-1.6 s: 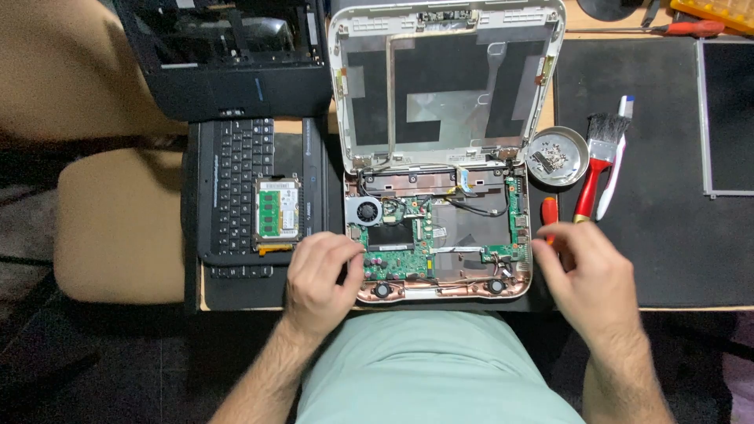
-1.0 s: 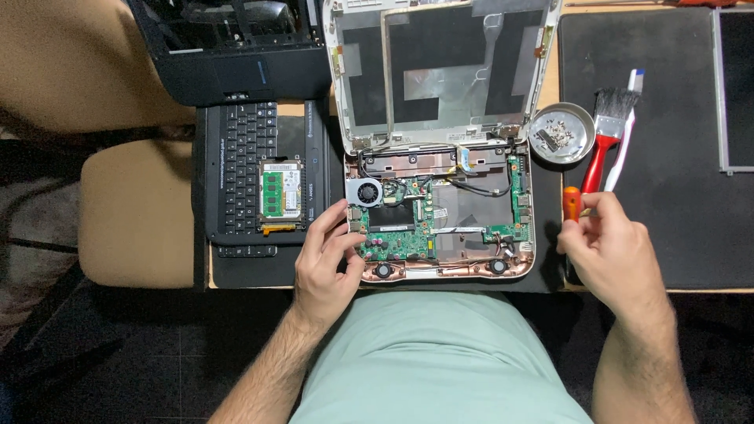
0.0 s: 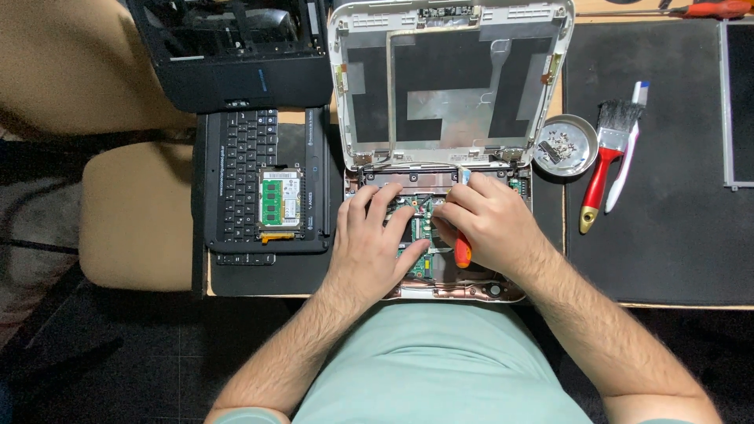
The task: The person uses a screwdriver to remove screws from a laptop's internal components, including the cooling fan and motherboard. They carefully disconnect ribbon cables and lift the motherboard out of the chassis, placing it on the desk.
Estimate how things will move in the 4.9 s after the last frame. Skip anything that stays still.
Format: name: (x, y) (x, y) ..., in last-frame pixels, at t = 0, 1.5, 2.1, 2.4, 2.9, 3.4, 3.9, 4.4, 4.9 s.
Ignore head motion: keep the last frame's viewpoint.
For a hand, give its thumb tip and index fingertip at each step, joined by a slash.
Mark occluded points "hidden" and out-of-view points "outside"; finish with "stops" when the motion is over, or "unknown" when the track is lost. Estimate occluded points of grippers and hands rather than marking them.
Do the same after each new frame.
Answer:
red-orange screwdriver: (459, 244) (465, 237) (567, 257) (563, 249) (560, 249) (521, 246) (365, 211) (370, 213) (366, 219)
left hand: (426, 240)/(410, 212) (407, 215)/(403, 215) (346, 247)/(348, 244) (344, 245)/(345, 241) (340, 249)/(341, 239) (372, 263)/(358, 238) (377, 271)/(359, 236) (376, 273)/(360, 232) (378, 272)/(360, 241)
right hand: (440, 219)/(446, 213) (441, 214)/(444, 211) (537, 229)/(541, 224) (537, 218)/(542, 214) (533, 215)/(536, 214) (490, 239)/(524, 218) (358, 223)/(357, 200) (369, 224)/(361, 204) (362, 231)/(355, 212)

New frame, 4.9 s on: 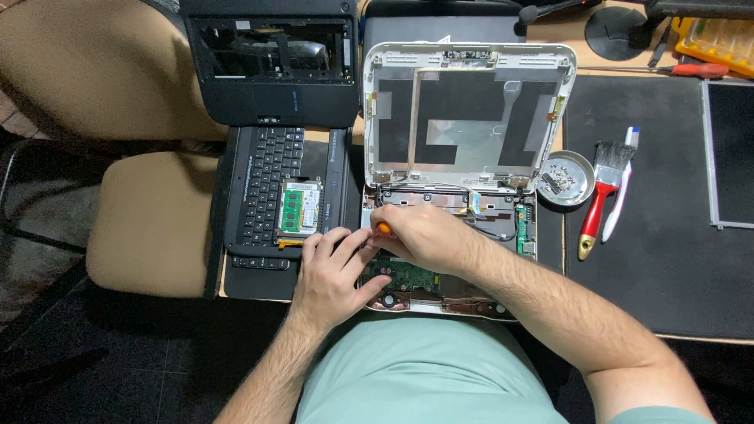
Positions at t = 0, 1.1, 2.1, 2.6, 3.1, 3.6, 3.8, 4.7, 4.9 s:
red-orange screwdriver: (383, 228) (382, 229) (362, 232) (361, 241) (365, 231) (376, 231) (364, 231) (370, 226) (373, 221)
right hand: (378, 240)/(373, 221) (377, 232)/(369, 216) (358, 232)/(336, 230) (361, 234)/(344, 242) (366, 222)/(340, 216) (363, 248)/(361, 226) (365, 229)/(339, 226) (371, 221)/(348, 211) (360, 234)/(354, 228)

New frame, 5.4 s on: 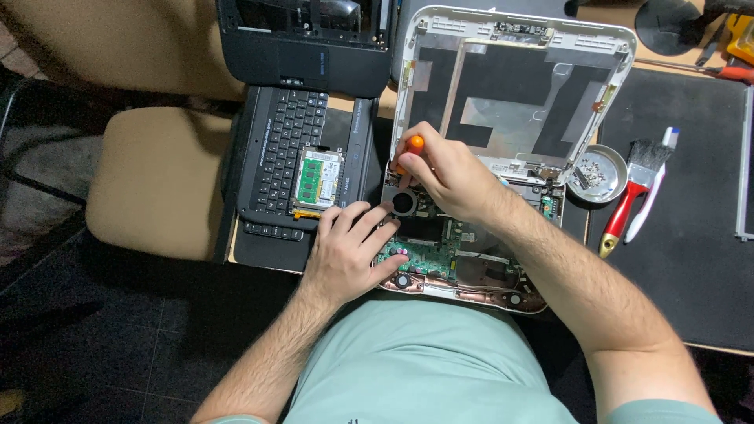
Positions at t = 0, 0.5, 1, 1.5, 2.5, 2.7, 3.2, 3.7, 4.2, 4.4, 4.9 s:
red-orange screwdriver: (408, 155) (403, 158) (400, 162) (396, 167) (398, 167) (396, 167) (404, 161) (395, 164) (402, 155) (405, 159) (401, 189)
right hand: (401, 155)/(398, 151) (394, 161)/(392, 156) (391, 173)/(384, 157) (391, 169)/(379, 162) (397, 166)/(385, 154) (406, 151)/(373, 148) (394, 170)/(394, 153) (395, 163)/(381, 159) (396, 163)/(386, 136) (397, 162)/(392, 147) (395, 191)/(390, 176)

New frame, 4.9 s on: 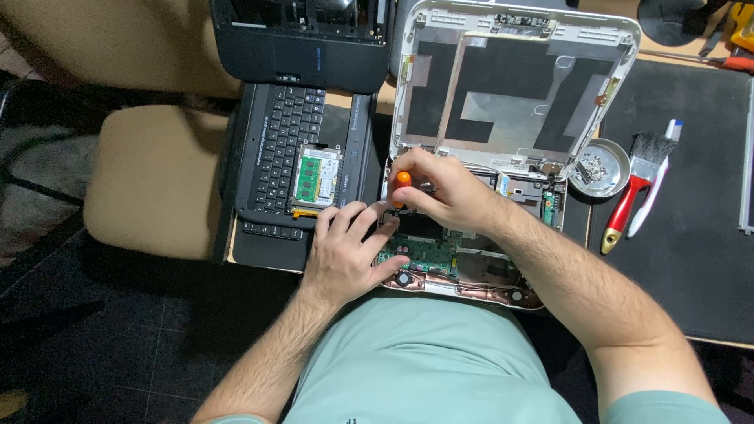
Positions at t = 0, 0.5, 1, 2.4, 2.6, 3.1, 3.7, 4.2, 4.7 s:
red-orange screwdriver: (401, 187) (406, 202) (467, 183) hidden hidden hidden hidden hidden hidden
small silver cooling fan: (390, 200) (390, 200) (407, 201) hidden hidden hidden hidden hidden hidden
left hand: (409, 261)/(394, 224) (411, 260)/(396, 223) (410, 219)/(405, 193) (418, 201)/(418, 203) stops
right hand: (395, 189)/(389, 174) (399, 208)/(381, 192) (463, 183)/(451, 164) (449, 213)/(453, 210) (450, 212)/(452, 210) (447, 210)/(451, 209) stops

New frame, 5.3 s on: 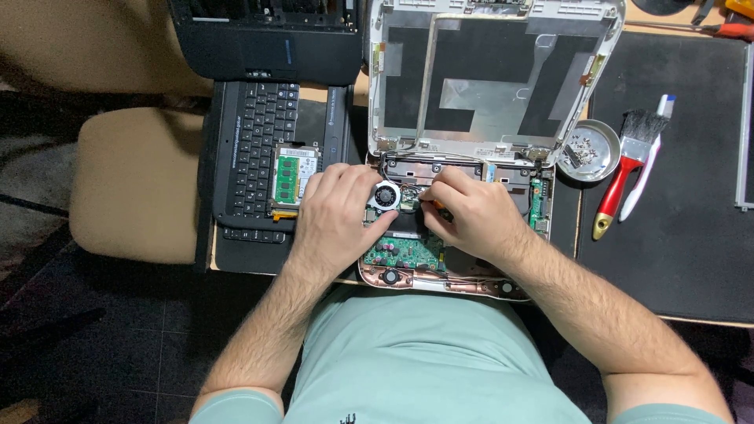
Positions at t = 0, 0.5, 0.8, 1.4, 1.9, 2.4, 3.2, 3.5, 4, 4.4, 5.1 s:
red-orange screwdriver: (441, 207) (440, 206) (441, 205) (443, 207) (446, 205) (453, 201) (454, 203) (460, 199) (529, 221) hidden hidden
small silver cooling fan: (384, 196) (384, 195) (384, 196) (381, 196) (381, 196) (375, 205) (244, 191) stops
left hand: (389, 211)/(379, 179) (395, 202)/(381, 183) (395, 202)/(385, 186) (385, 209)/(380, 185) (388, 212)/(377, 180) (386, 216)/(368, 194) (257, 189)/(220, 183) (273, 186)/(239, 182) (395, 219)/(395, 204) (408, 199)/(407, 196) (398, 199)/(396, 199)
right hand: (426, 203)/(434, 203) (426, 205)/(431, 202) (426, 205)/(432, 202) (428, 206)/(433, 201) (430, 203)/(433, 200) (435, 197)/(433, 194) (434, 200)/(434, 198) (437, 192)/(437, 193) (512, 211)/(500, 199) (447, 201)/(447, 202) (428, 203)/(431, 198)

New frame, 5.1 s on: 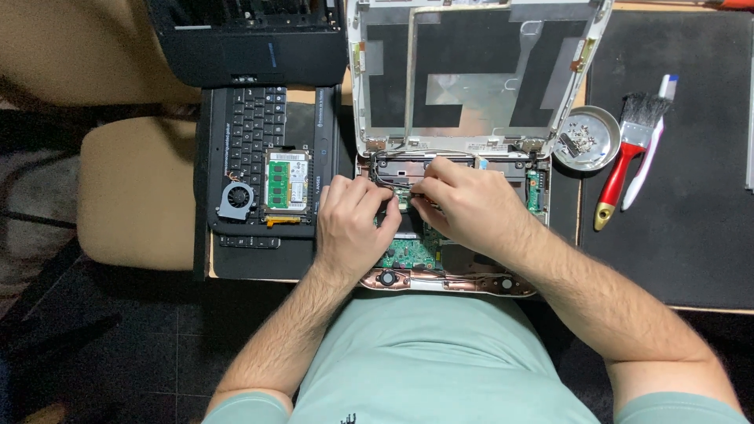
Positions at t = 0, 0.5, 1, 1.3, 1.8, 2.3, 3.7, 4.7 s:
red-orange screwdriver: hidden hidden hidden hidden hidden hidden (442, 196) (424, 195)
left hand: (392, 199)/(389, 199) (390, 200)/(389, 199) (390, 197)/(390, 197) (388, 196)/(388, 196) (384, 207)/(391, 197) (391, 214)/(391, 209) (376, 215)/(382, 220) (385, 211)/(386, 211)
right hand: (422, 201)/(425, 196) (419, 198)/(425, 199) (418, 198)/(420, 197) (415, 199)/(415, 195) (428, 190)/(426, 184) (431, 212)/(430, 209) (419, 212)/(425, 196) (406, 211)/(408, 192)

